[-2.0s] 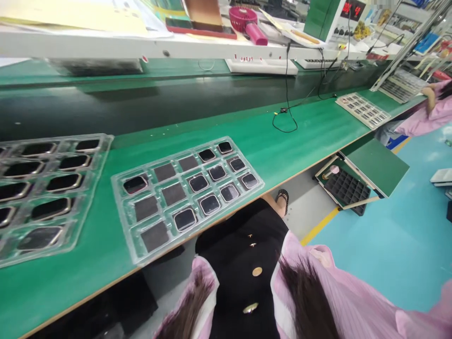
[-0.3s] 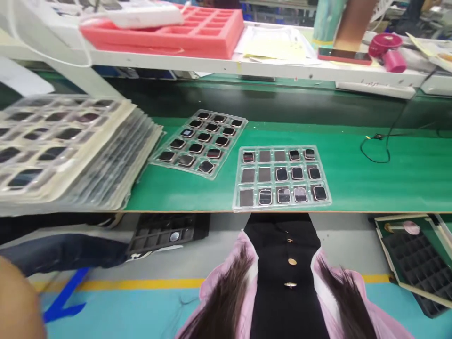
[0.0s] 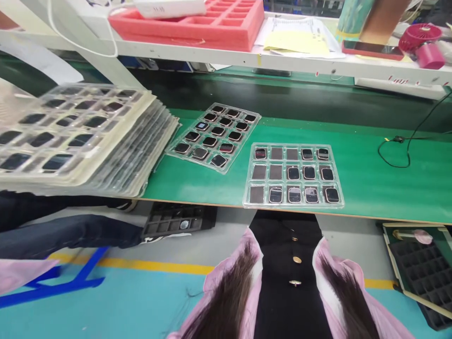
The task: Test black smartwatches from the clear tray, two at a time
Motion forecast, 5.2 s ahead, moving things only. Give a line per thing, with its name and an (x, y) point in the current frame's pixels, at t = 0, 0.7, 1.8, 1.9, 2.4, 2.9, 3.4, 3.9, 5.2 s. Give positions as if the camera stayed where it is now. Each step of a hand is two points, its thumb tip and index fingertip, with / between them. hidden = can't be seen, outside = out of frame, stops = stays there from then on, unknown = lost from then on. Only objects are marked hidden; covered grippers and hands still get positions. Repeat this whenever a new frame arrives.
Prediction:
black smartwatch: (307, 153) (307, 153) (293, 142) (294, 143) (293, 142) (292, 143) (290, 144) stops
black smartwatch: (323, 153) (323, 153) (309, 139) (308, 141) (308, 140) (309, 142) (309, 146) stops

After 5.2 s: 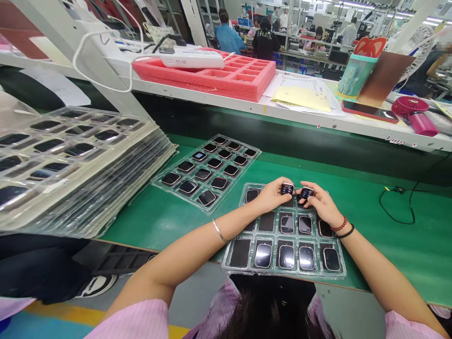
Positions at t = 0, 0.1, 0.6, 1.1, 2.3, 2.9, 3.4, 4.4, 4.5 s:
left hand: (291, 197)/(293, 188) (290, 194)/(293, 189) (290, 196)/(293, 188) (294, 195)/(293, 177) (291, 194)/(294, 190) (291, 194)/(294, 190) (291, 196)/(296, 186) (286, 199)/(295, 181) (286, 199)/(294, 179)

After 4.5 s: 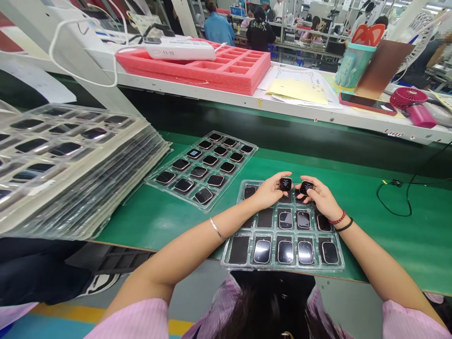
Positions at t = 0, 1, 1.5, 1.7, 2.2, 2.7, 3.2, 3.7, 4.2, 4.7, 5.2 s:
left hand: (284, 195)/(292, 175) (289, 193)/(293, 179) (281, 195)/(294, 179) (282, 195)/(294, 179) (287, 192)/(293, 179) (289, 191)/(292, 177) (289, 191)/(292, 178) (291, 188)/(292, 184) (289, 182)/(293, 184) (288, 186)/(293, 175) (287, 192)/(293, 175)
right hand: (305, 190)/(300, 178) (303, 194)/(299, 177) (304, 194)/(300, 176) (305, 196)/(299, 177) (303, 194)/(298, 179) (303, 193)/(298, 180) (301, 195)/(297, 182) (303, 192)/(296, 184) (303, 193)/(299, 192) (302, 195)/(300, 188) (301, 197)/(299, 183)

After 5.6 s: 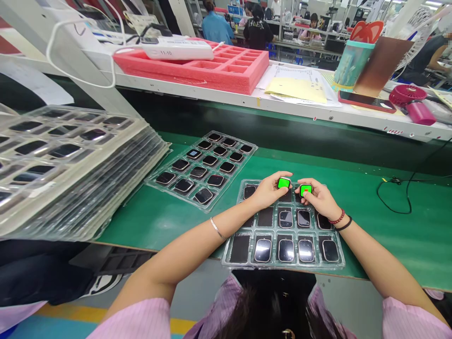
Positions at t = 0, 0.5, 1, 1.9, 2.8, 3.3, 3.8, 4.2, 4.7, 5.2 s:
black smartwatch: (306, 190) (305, 189) (304, 189) (309, 181) (307, 184) (303, 183) (306, 184) (307, 188) stops
right hand: (303, 194)/(298, 183) (305, 193)/(298, 182) (303, 195)/(298, 181) (306, 193)/(304, 173) (307, 192)/(304, 180) (295, 192)/(297, 177) (301, 190)/(300, 177) (303, 195)/(300, 181) stops

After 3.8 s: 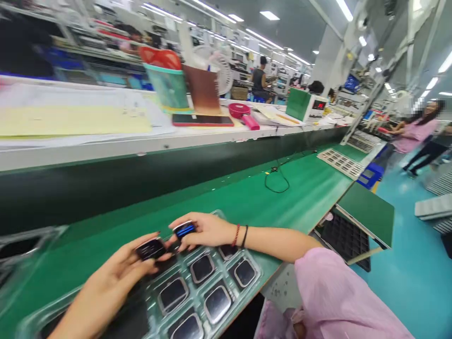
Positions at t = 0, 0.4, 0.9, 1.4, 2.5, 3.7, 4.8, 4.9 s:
black smartwatch: (184, 230) (184, 235) stops
right hand: (179, 243)/(169, 229) (182, 248)/(170, 233) (179, 251)/(168, 236) (175, 251)/(169, 237) stops

